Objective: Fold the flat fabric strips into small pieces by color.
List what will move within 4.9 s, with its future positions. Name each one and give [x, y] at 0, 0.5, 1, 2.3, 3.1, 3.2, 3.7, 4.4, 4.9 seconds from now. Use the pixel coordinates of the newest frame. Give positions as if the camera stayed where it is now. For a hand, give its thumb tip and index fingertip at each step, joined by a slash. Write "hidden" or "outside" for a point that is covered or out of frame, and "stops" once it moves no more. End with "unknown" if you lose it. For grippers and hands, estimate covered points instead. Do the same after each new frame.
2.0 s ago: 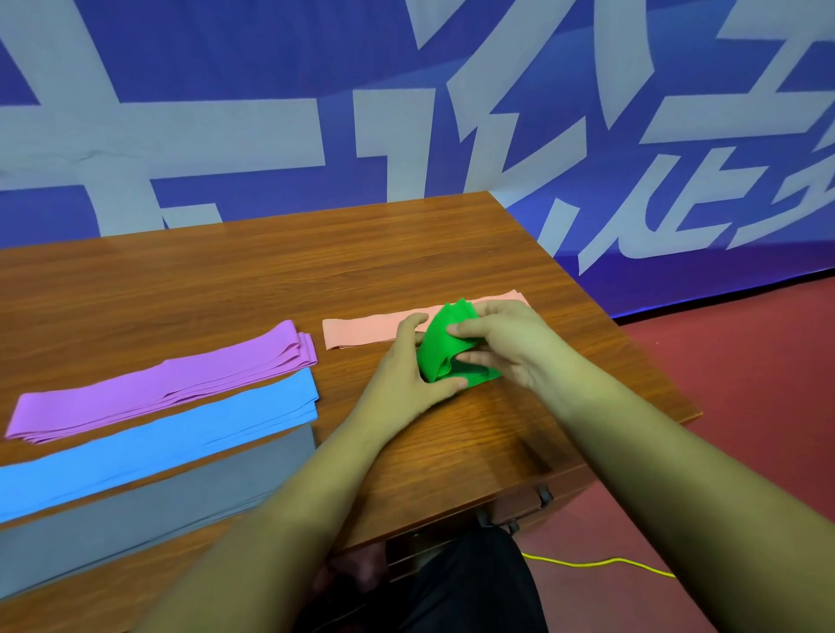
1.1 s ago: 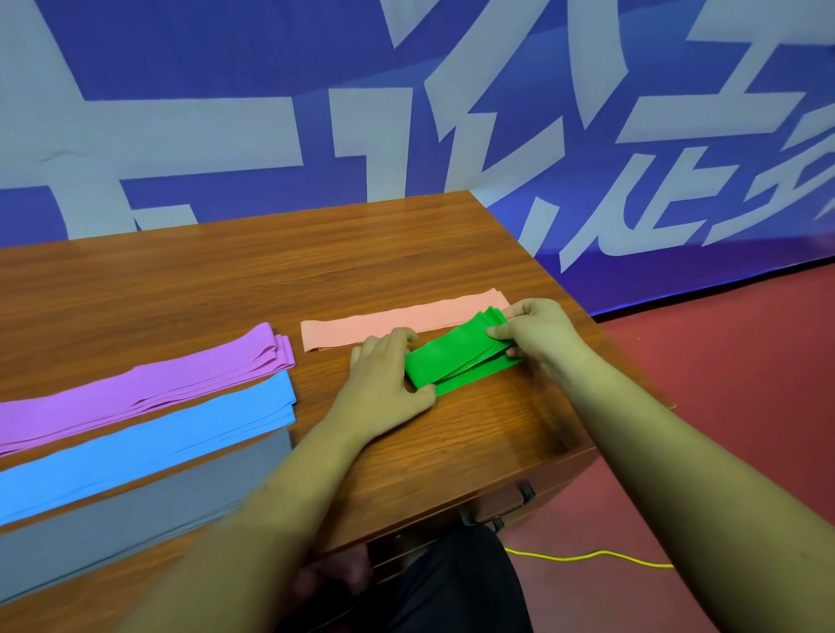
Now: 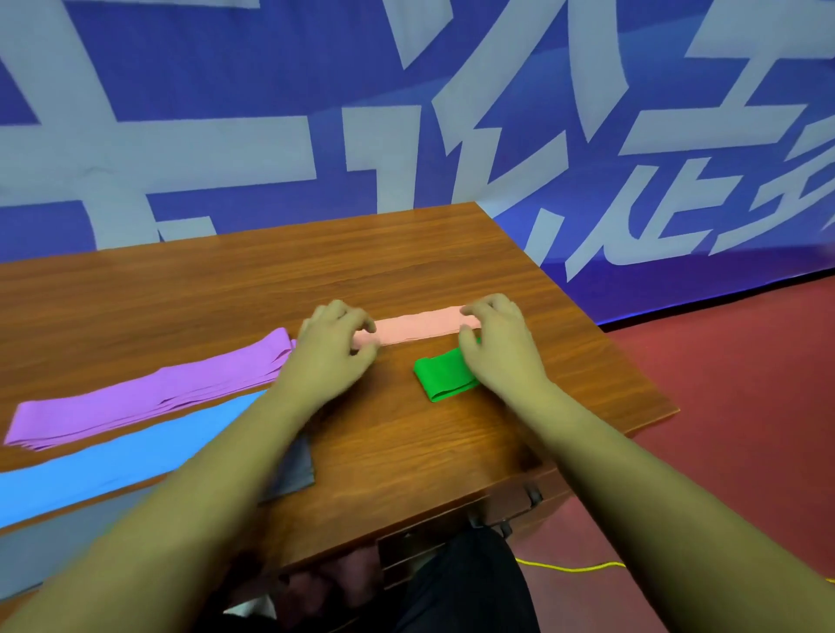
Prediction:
peach pink fabric strips: [411, 326] [407, 320] [400, 313] [463, 313] stops
gray fabric strips: [91, 529] [91, 529] [91, 529] [91, 529] [91, 529] [91, 529] [151, 511] [85, 532] [130, 500]
left hand: [377, 340]/[372, 333] [344, 338]/[324, 322] [372, 307]/[366, 305] [441, 333]/[438, 312] [242, 394]/[247, 387] [168, 441]/[171, 437] outside [108, 525]/[63, 509] [151, 537]/[117, 454]
right hand: [466, 325]/[463, 309] [384, 344]/[385, 336] [388, 288]/[381, 303] [492, 296]/[502, 290] [353, 375]/[360, 357] [308, 417]/[311, 394] [99, 590]/[123, 538] [88, 449]/[96, 488] [175, 471]/[165, 460]

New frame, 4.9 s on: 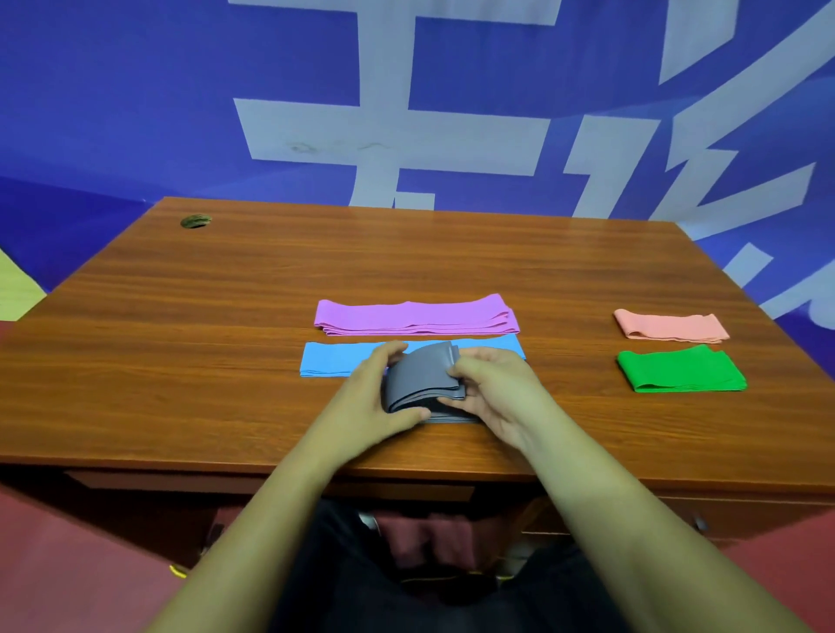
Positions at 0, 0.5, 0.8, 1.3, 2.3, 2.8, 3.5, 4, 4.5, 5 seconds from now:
gray fabric strips: [425, 381] [450, 393] [436, 403] [440, 402] [448, 404] stops
blue fabric strips: [404, 350] [404, 350] [404, 350] [404, 350] [404, 350] [407, 357] [401, 352] [431, 329] [460, 334] [445, 355]
left hand: [429, 413]/[409, 349] [424, 419]/[421, 372] [411, 431]/[413, 387] [413, 429]/[413, 390] [414, 428]/[415, 399] [315, 359]/[287, 360] [380, 326]/[365, 312] [429, 356]/[417, 292] [427, 347]/[427, 307] [414, 370]/[417, 333]
right hand: [449, 372]/[440, 364] [493, 386]/[486, 358] [483, 398]/[463, 370] [490, 396]/[477, 368] [499, 397]/[490, 383] [399, 359]/[403, 356] [406, 304]/[395, 321] [429, 305]/[424, 299] [484, 316]/[487, 310] [483, 354]/[495, 346]

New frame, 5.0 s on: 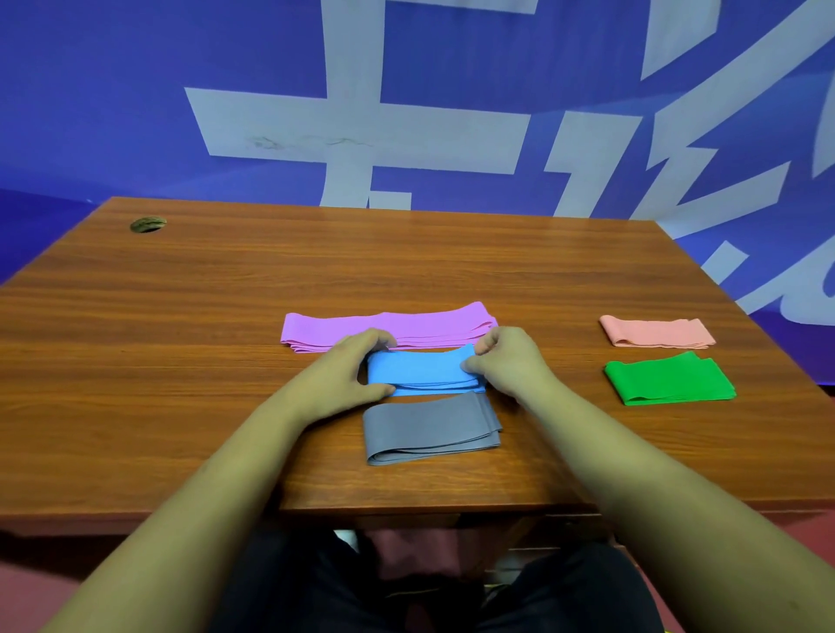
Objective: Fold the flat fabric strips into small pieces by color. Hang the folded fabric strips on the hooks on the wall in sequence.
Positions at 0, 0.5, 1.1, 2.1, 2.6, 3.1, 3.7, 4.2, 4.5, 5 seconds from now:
gray fabric strips: [431, 428] [431, 428] [431, 428] [431, 428] [431, 428] [431, 428] [431, 428] [410, 434] [407, 434] [436, 252]
purple fabric strips: [389, 329] [389, 329] [382, 322] [402, 299] [434, 299] [429, 321] [426, 327] [432, 323] stops
left hand: [392, 390]/[394, 349] [363, 358]/[367, 346] [308, 329]/[285, 341] [406, 336]/[397, 276] [408, 328]/[400, 288] [399, 339]/[408, 304] [382, 334]/[384, 331] [375, 421]/[383, 420] [384, 426]/[383, 416] [467, 211]/[466, 214]
right hand: [466, 370]/[478, 361] [473, 355]/[471, 333] [381, 336]/[388, 345] [407, 289]/[402, 285] [456, 288]/[455, 279] [468, 313]/[468, 301] [459, 329]/[455, 309] [397, 417]/[391, 393] [407, 417]/[389, 402] [482, 213]/[478, 206]

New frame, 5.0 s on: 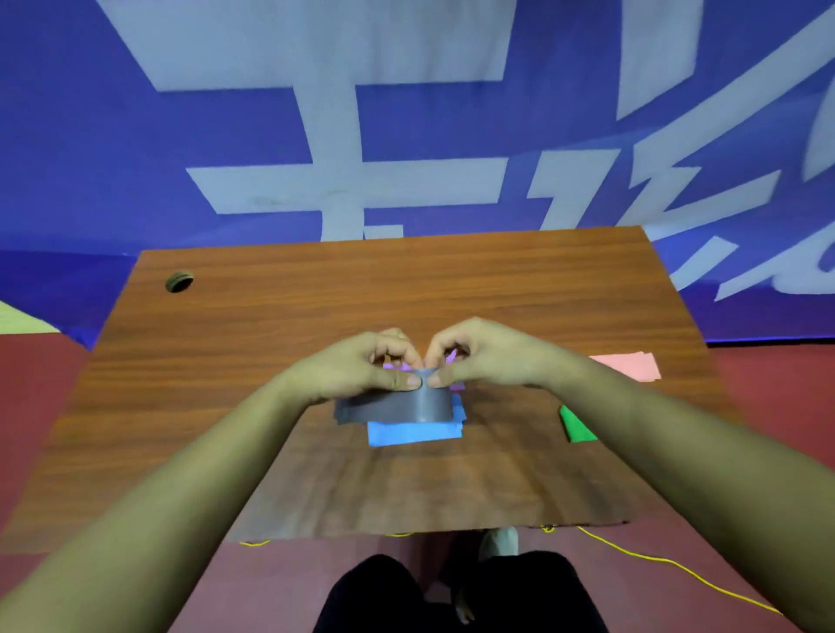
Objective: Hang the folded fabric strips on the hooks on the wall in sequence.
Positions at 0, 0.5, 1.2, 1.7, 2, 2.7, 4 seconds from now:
gray fabric strips: [402, 402] [591, 47] outside outside outside outside outside
left hand: [419, 385]/[420, 379] [593, 58]/outside outside outside outside outside outside
right hand: [431, 383]/[428, 375] outside outside outside outside outside outside

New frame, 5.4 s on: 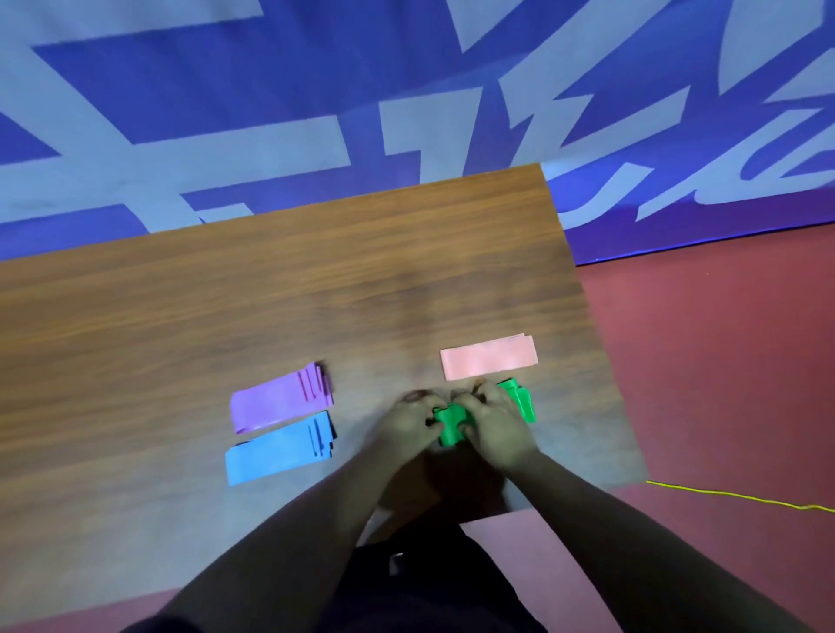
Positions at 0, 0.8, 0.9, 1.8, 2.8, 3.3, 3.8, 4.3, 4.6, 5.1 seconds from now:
green fabric strips: [467, 415] [442, 380] [421, 338] outside hidden hidden hidden hidden hidden hidden
left hand: [440, 424]/[442, 410] [431, 371]/[426, 360] [419, 358]/[408, 326] unknown
right hand: [466, 433]/[456, 402] [449, 373]/[445, 365] [429, 340]/[425, 333] unknown

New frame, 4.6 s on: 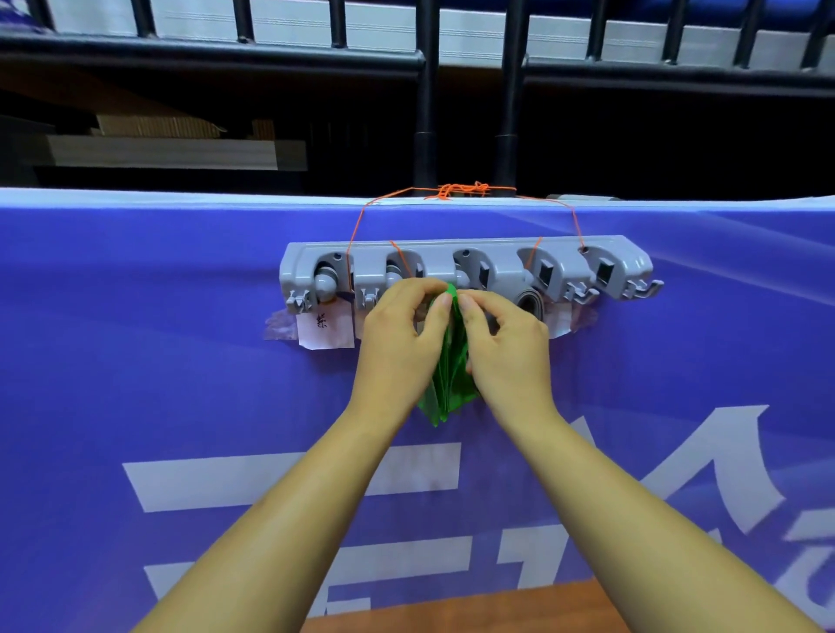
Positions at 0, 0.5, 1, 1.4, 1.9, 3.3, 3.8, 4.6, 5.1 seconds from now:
purple fabric strips: outside outside outside outside outside outside [348, 576] [287, 387] [283, 332]
left hand: [444, 297]/[451, 288] [382, 483]/[382, 482] outside outside outside outside/[356, 597] [355, 540]/[355, 505] [270, 373]/[271, 360] [270, 290]/[270, 290]
right hand: [469, 296]/[451, 292] [477, 511]/[481, 485] outside outside outside [383, 619]/[372, 601] [352, 578]/[364, 509] [278, 383]/[285, 353] [280, 293]/[283, 282]

